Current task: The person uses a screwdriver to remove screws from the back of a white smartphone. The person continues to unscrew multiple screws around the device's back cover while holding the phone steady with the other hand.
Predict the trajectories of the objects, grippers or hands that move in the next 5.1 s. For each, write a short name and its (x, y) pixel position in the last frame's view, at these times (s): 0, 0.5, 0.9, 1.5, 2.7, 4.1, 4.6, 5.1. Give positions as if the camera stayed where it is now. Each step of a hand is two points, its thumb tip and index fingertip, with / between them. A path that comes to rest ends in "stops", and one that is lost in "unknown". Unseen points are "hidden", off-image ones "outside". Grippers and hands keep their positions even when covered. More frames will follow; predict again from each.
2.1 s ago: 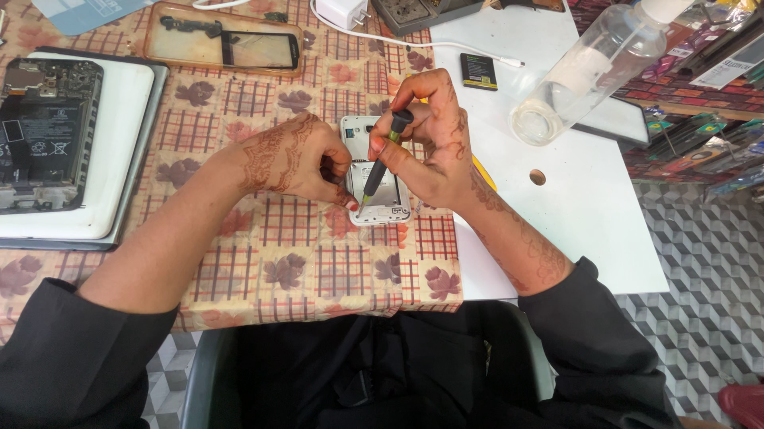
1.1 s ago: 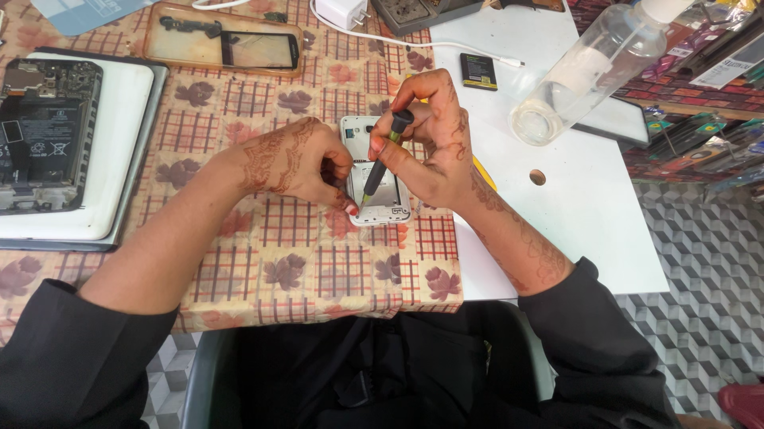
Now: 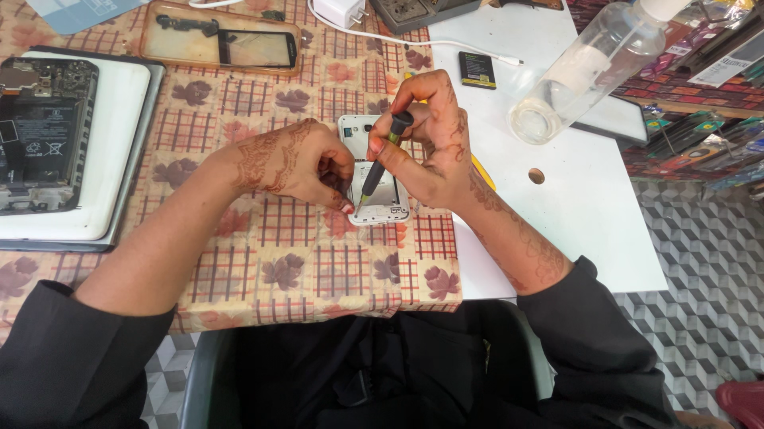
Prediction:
black and green screwdriver: (382, 160) (373, 178) (383, 178) (370, 189) (371, 183) (380, 197) (379, 203) (391, 159)
white smartphone with open back: (372, 170) (372, 171) (374, 170) (380, 175) (379, 188) stops
left hand: (345, 214)/(331, 194) (340, 211)/(336, 195) (341, 213)/(329, 191) (334, 206)/(333, 185) (350, 198)/(376, 142) (283, 113)/(291, 98) (315, 150)/(319, 139) (314, 175)/(318, 153)
right hand: (379, 139)/(404, 109) (364, 172)/(392, 146) (378, 194)/(412, 141) (355, 216)/(376, 157) (365, 214)/(381, 141) (387, 206)/(406, 165) (380, 201)/(410, 169) (389, 169)/(426, 117)

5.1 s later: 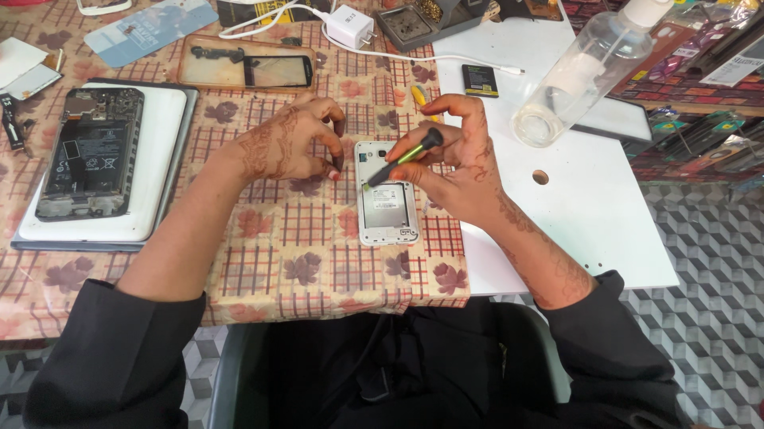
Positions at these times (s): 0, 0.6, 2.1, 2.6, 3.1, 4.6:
black and green screwdriver: (400, 161) (389, 161) (435, 178) stops
left hand: (331, 181)/(335, 161) (309, 147)/(316, 134) (327, 168)/(330, 142) (320, 162)/(331, 143) (321, 156)/(336, 146) (328, 163)/(333, 148)
right hand: (398, 171)/(430, 120) (387, 166)/(399, 148) (444, 165)/(449, 145) (437, 167)/(445, 149) stops

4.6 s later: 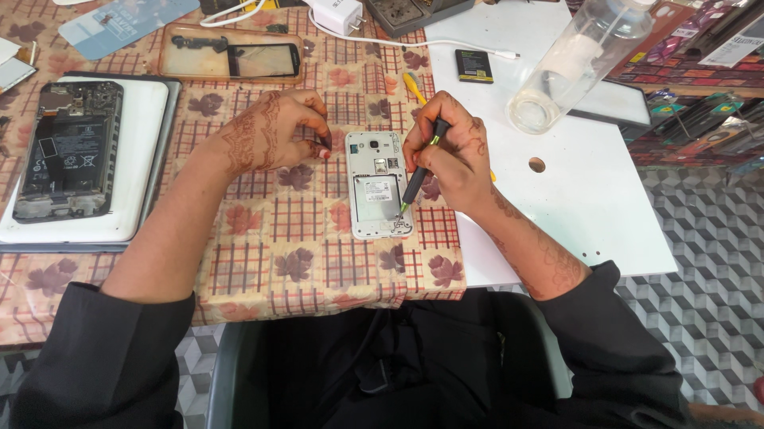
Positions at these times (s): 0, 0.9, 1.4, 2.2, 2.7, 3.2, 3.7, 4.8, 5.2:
black and green screwdriver: (423, 166) (421, 169) (391, 198) (417, 204) (414, 205) (415, 203) (419, 208) (418, 193) (416, 198)
left hand: (316, 155)/(321, 138) (318, 159)/(321, 138) (316, 164)/(322, 141) (314, 158)/(320, 139) (315, 161)/(318, 135) (316, 184)/(319, 139) (319, 163)/(321, 135) (374, 189)/(377, 175) (353, 160)/(357, 138)
right hand: (428, 155)/(432, 137) (426, 161)/(429, 141) (383, 227)/(386, 172) (404, 234)/(435, 187) (409, 229)/(428, 193) (407, 224)/(429, 184) (396, 233)/(429, 187) (405, 213)/(438, 160) (402, 223)/(434, 171)

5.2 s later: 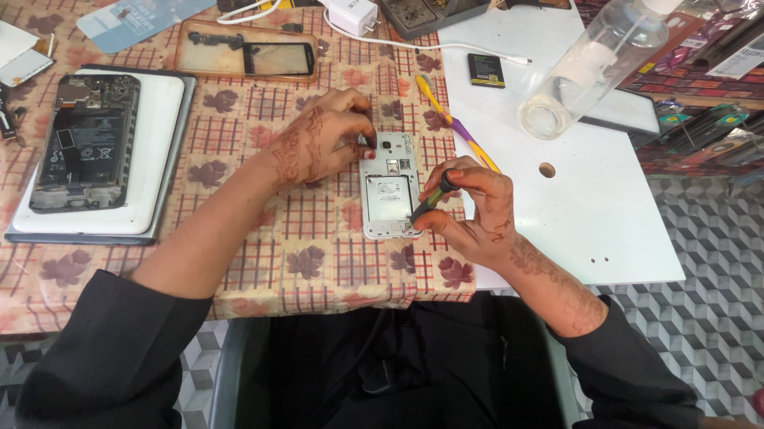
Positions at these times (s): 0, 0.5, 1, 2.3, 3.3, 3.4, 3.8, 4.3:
black and green screwdriver: (431, 199) (431, 208) (429, 202) (438, 175) (437, 181) (438, 181) (469, 190) (468, 191)
left hand: (365, 161)/(370, 139) (373, 171)/(367, 137) (374, 178)/(370, 137) (371, 183)/(369, 141) (373, 183)/(369, 139) (371, 182)/(368, 139) (365, 180)/(361, 132) (365, 180)/(361, 133)
right hand: (416, 224)/(450, 172) (412, 242)/(455, 190) (422, 221)/(454, 183) (421, 184)/(469, 139) (424, 184)/(463, 146) (428, 184)/(467, 145) (462, 187)/(502, 162) (462, 188)/(496, 163)

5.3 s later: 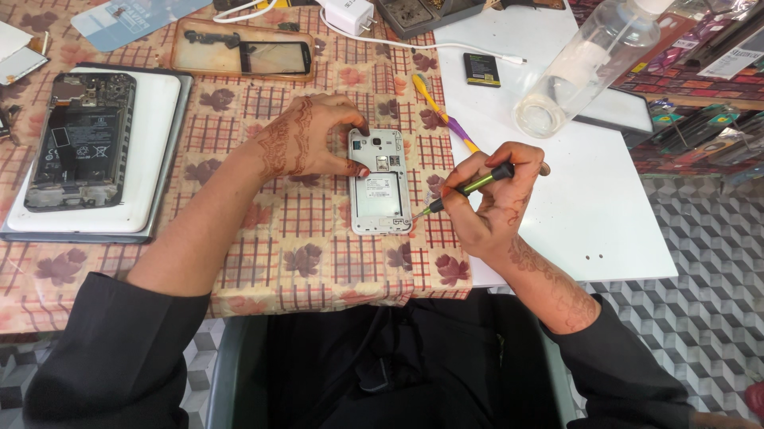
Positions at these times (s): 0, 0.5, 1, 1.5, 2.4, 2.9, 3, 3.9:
black and green screwdriver: (464, 191) (462, 192) (435, 189) (432, 193) stops
right hand: (457, 188)/(492, 162) (455, 193)/(485, 166) (418, 209)/(453, 165) (431, 204)/(450, 172) (423, 220)/(444, 178) (422, 214)/(441, 176) (414, 221)/(451, 168) (420, 208)/(440, 174)

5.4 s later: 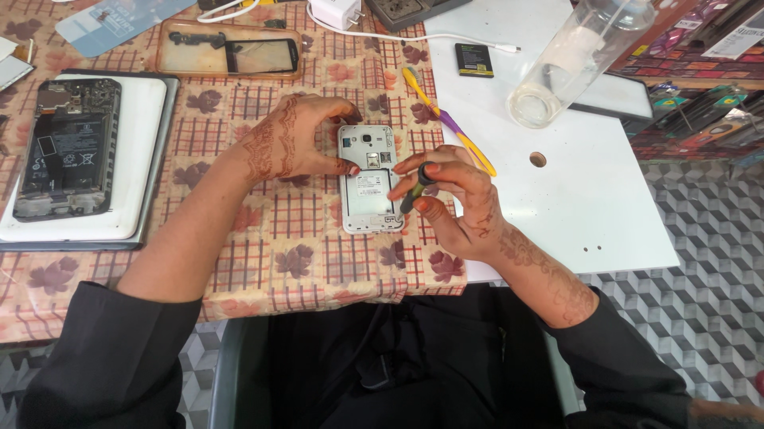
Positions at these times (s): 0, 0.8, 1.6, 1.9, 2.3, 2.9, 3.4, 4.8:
black and green screwdriver: (414, 192) (418, 183) (421, 193) (428, 188) (437, 180) (433, 180) (449, 132) (437, 129)
left hand: (354, 175)/(354, 118) (351, 174)/(351, 118) (352, 173)/(351, 117) (350, 172)/(351, 116) (352, 172)/(350, 114) (352, 172)/(352, 117) (353, 178)/(363, 130) (361, 190)/(366, 129)
right hand: (411, 206)/(426, 168) (405, 214)/(435, 157) (409, 209)/(440, 171) (408, 230)/(449, 157) (427, 195)/(475, 155) (419, 211)/(468, 155) (436, 148)/(468, 105) (430, 162)/(455, 91)

